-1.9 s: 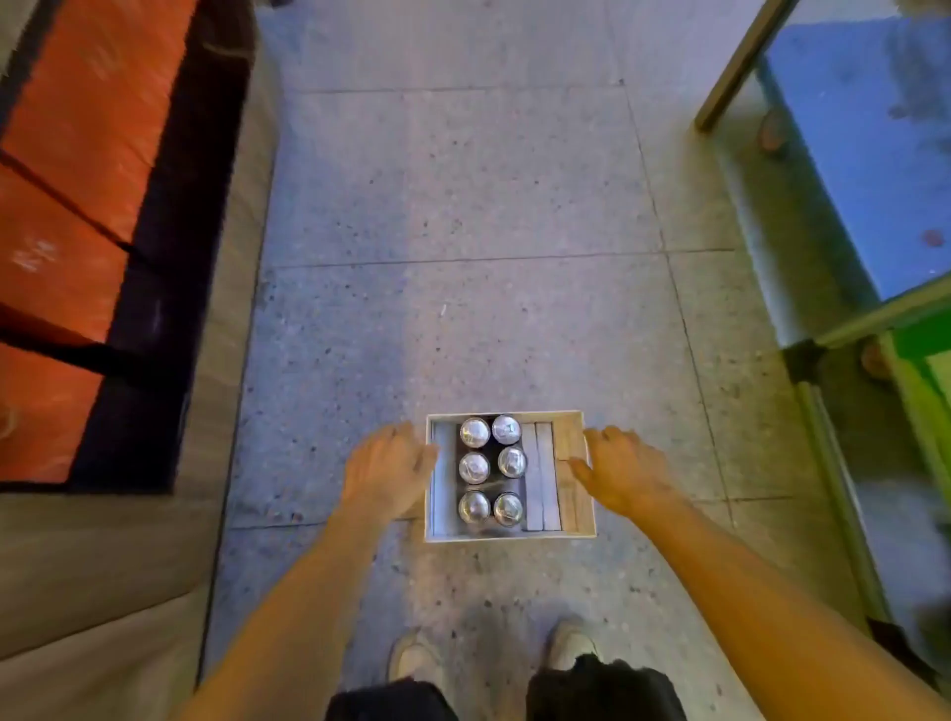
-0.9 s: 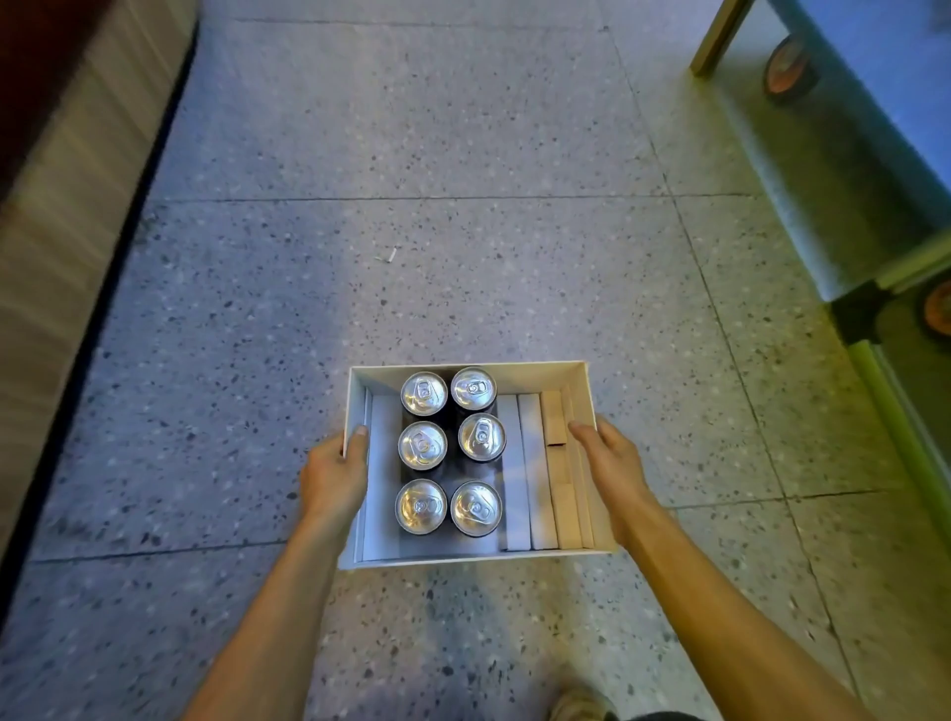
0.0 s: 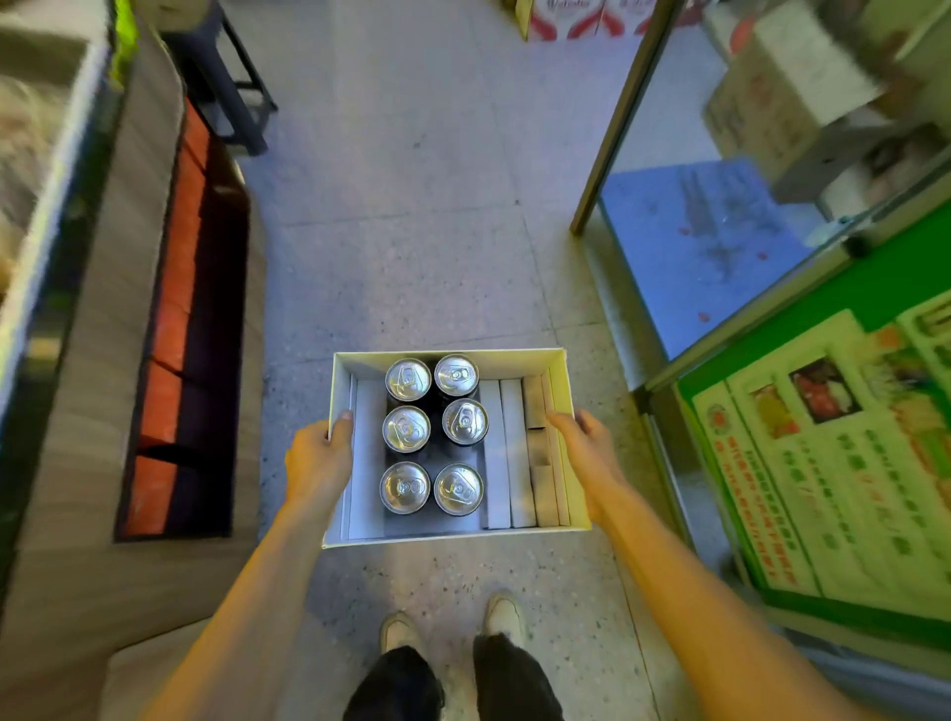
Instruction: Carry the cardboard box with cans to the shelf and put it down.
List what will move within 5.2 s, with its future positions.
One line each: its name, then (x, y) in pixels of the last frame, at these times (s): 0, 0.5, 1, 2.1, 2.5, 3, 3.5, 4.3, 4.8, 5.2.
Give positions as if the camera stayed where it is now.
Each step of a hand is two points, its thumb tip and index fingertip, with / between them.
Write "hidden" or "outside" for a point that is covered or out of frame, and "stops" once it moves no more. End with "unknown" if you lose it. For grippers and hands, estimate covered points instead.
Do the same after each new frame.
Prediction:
open white cardboard box: (453, 446) (451, 283) (370, 110) outside outside outside outside outside outside outside
left hand: (342, 409)/(329, 443) (295, 256)/(300, 297) (253, 81)/(260, 112) outside outside outside outside outside outside outside
right hand: (555, 409)/(553, 396) (578, 237)/(572, 231) (467, 75)/(469, 79) outside outside outside outside outside outside outside

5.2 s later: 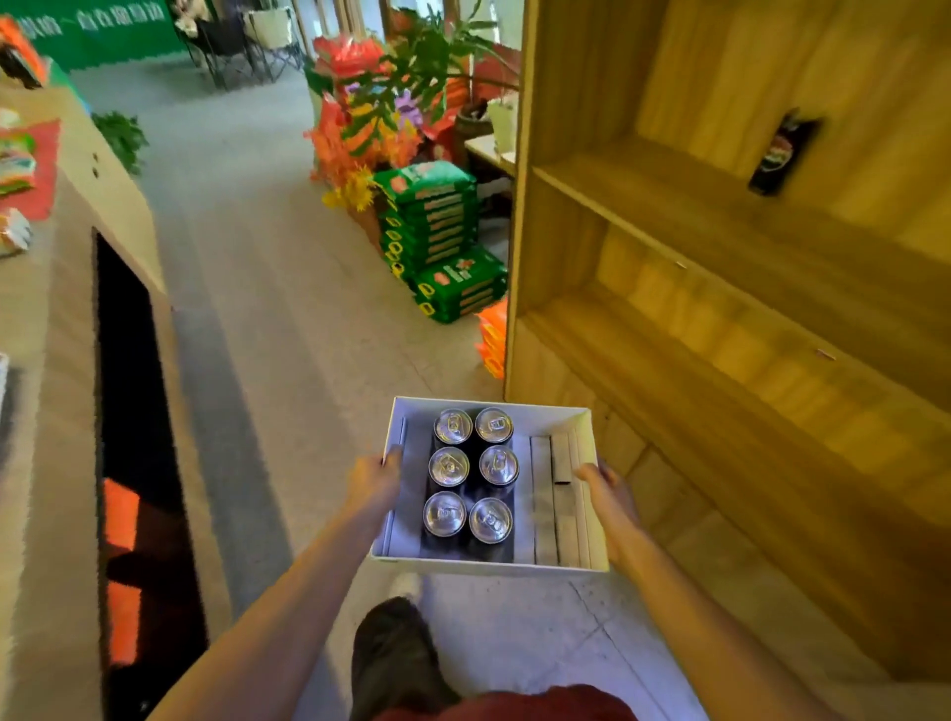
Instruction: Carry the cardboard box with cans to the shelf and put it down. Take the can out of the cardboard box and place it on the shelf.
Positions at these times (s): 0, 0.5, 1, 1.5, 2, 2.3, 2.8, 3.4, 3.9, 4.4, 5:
open white cardboard box: (492, 485) (539, 450) (530, 468) (517, 468) (530, 512) (533, 521) (539, 525) stops
black Pepsi can: (449, 468) (449, 468) (449, 468) (449, 468) (449, 468) (449, 468) (449, 468) (449, 468) (531, 497) (531, 492) (533, 417)
black Pepsi can: (498, 467) (498, 467) (498, 467) (498, 467) (498, 467) (498, 467) (498, 467) (498, 467) (544, 512) (546, 513) (553, 443)
left hand: (402, 441)/(397, 474) (505, 360)/(497, 377) (508, 380)/(492, 397) (500, 400)/(488, 413) (512, 461)/(504, 470) (515, 473)/(508, 480) (523, 476)/(515, 487) (530, 483)/(531, 473) (531, 506)/(533, 496) (529, 502)/(533, 491) (535, 427)/(547, 406)
right hand: (583, 469)/(578, 461) (609, 491)/(606, 483) (595, 493)/(582, 487) (566, 485)/(559, 481) (554, 535)/(553, 528) (556, 542)/(556, 535) (564, 544)/(563, 538) (557, 520)/(579, 525) (534, 510)/(546, 513) (536, 512)/(550, 514) (551, 438)/(575, 439)

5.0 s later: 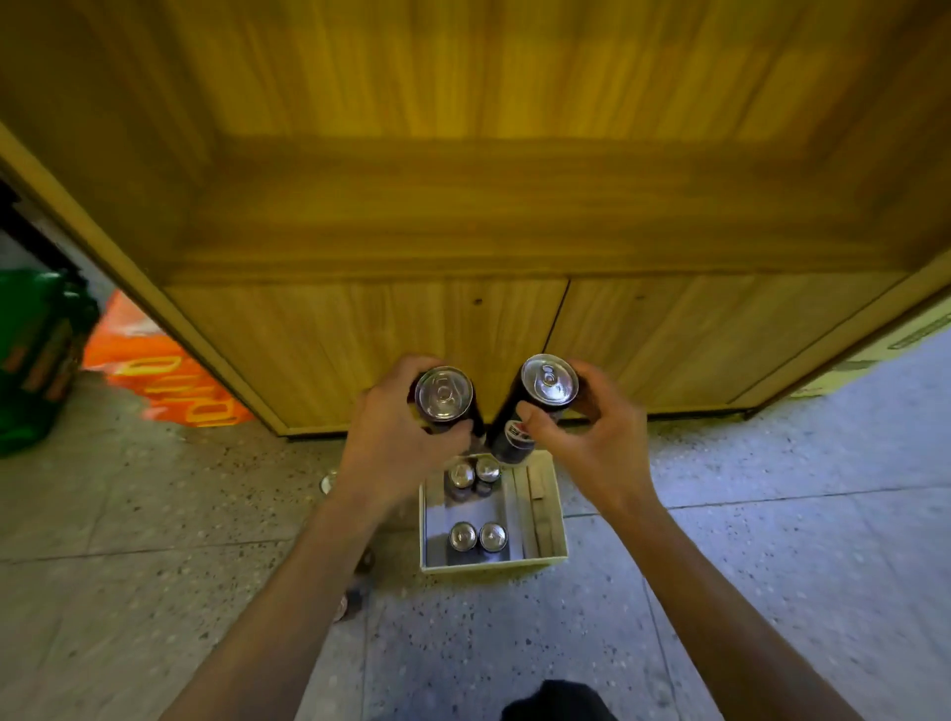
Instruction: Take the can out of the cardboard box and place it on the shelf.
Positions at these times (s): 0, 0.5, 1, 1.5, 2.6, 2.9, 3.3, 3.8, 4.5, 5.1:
black Pepsi can: (446, 403) hidden hidden hidden outside outside outside outside outside outside
black Pepsi can: (535, 404) outside outside outside outside outside outside outside outside outside

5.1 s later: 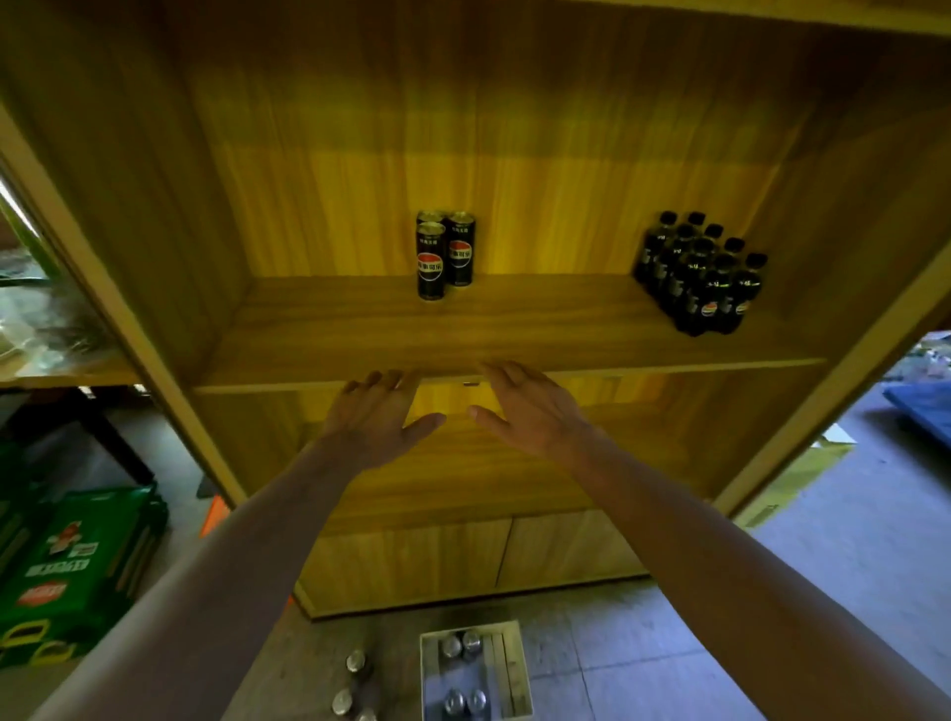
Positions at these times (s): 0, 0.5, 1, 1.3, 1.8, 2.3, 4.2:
black Pepsi can: (450, 648) (450, 648) (450, 648) (450, 648) (453, 652) (452, 652) (445, 318)
black Pepsi can: (471, 644) (471, 644) (471, 644) (471, 644) (471, 648) (471, 647) (483, 316)
left hand: (439, 417)/(415, 372) (466, 572)/(443, 535) (467, 674)/(451, 648) (460, 676)/(446, 654) (458, 663)/(446, 641) (460, 662)/(452, 644) (462, 304)/(434, 294)
right hand: (472, 406)/(487, 358) (485, 562)/(494, 521) (479, 669)/(488, 635) (477, 669)/(487, 637) (471, 658)/(478, 635) (465, 654)/(475, 638) (472, 310)/(479, 293)

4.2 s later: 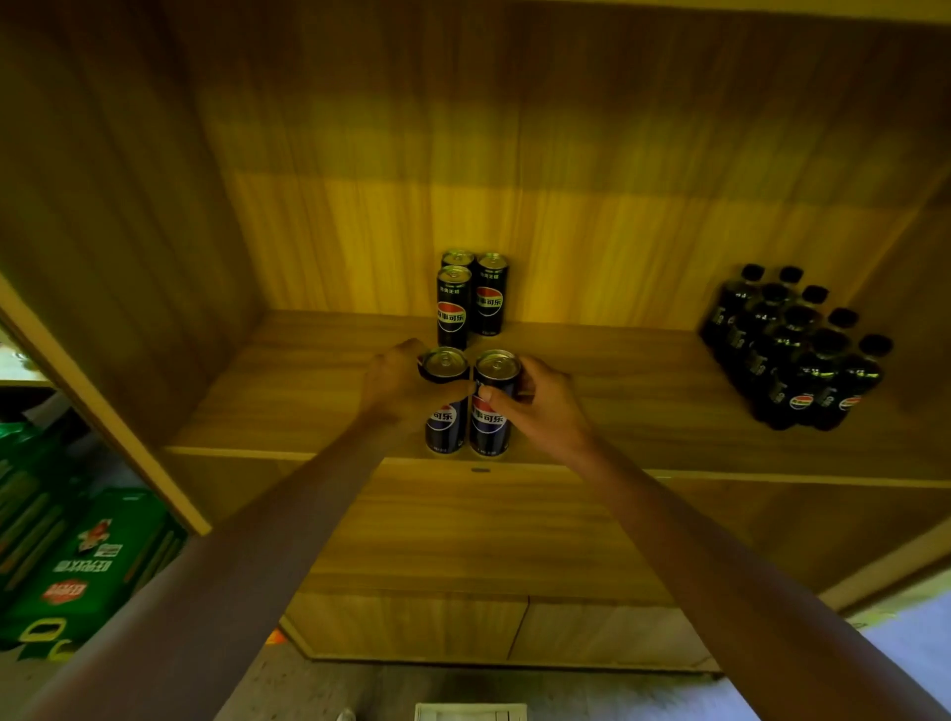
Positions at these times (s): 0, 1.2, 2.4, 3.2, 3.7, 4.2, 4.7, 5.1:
black Pepsi can: (446, 401) (453, 334) (452, 336) (456, 317) stops
black Pepsi can: (493, 403) (492, 325) (491, 316) (493, 304) stops
left hand: (470, 383)/(438, 365) (467, 327)/(455, 301) (464, 326)/(435, 302) (420, 522)/(405, 463) outside/(422, 697) outside outside outside
right hand: (480, 393)/(494, 367) (479, 311)/(494, 289) (489, 297)/(507, 272) (473, 510)/(499, 443) outside/(486, 680) outside outside outside

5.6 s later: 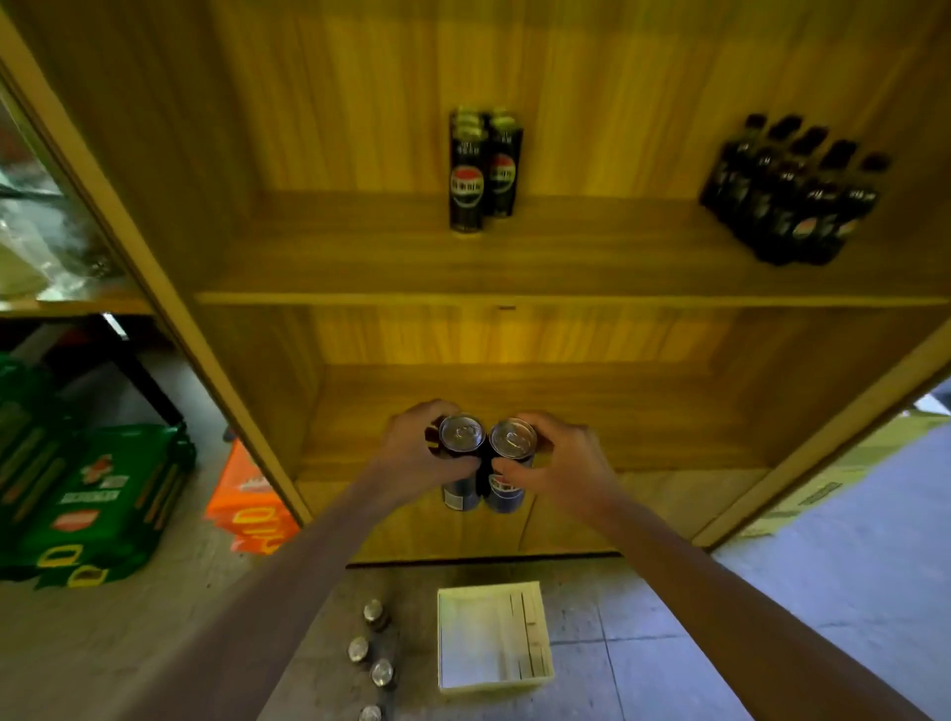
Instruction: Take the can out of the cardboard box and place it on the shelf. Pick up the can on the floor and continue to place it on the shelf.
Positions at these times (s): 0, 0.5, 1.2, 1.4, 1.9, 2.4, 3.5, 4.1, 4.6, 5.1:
black Pepsi can: (461, 461) (463, 219) (463, 199) (465, 193) (470, 184) (469, 181) (470, 185) (470, 185) (470, 185) hidden
black Pepsi can: (510, 464) (524, 221) (517, 194) (517, 191) (512, 187) (508, 169) (507, 169) (507, 169) (507, 169) hidden
left hand: (478, 465)/(468, 428) (481, 201)/(469, 167) (475, 188)/(467, 161) (478, 189)/(469, 149) (488, 174)/(468, 149) (488, 167)/(461, 142) (481, 171)/(453, 124) (461, 275)/(432, 228) (249, 473)/(210, 439) (314, 688)/(283, 665)
right hand: (496, 466)/(509, 424) (510, 196)/(519, 169) (500, 177)/(513, 161) (503, 180)/(517, 167) (498, 181)/(513, 162) (497, 163)/(515, 146) (520, 158)/(541, 128) (523, 252)/(543, 202) (290, 434)/(308, 370) (344, 653)/(352, 606)

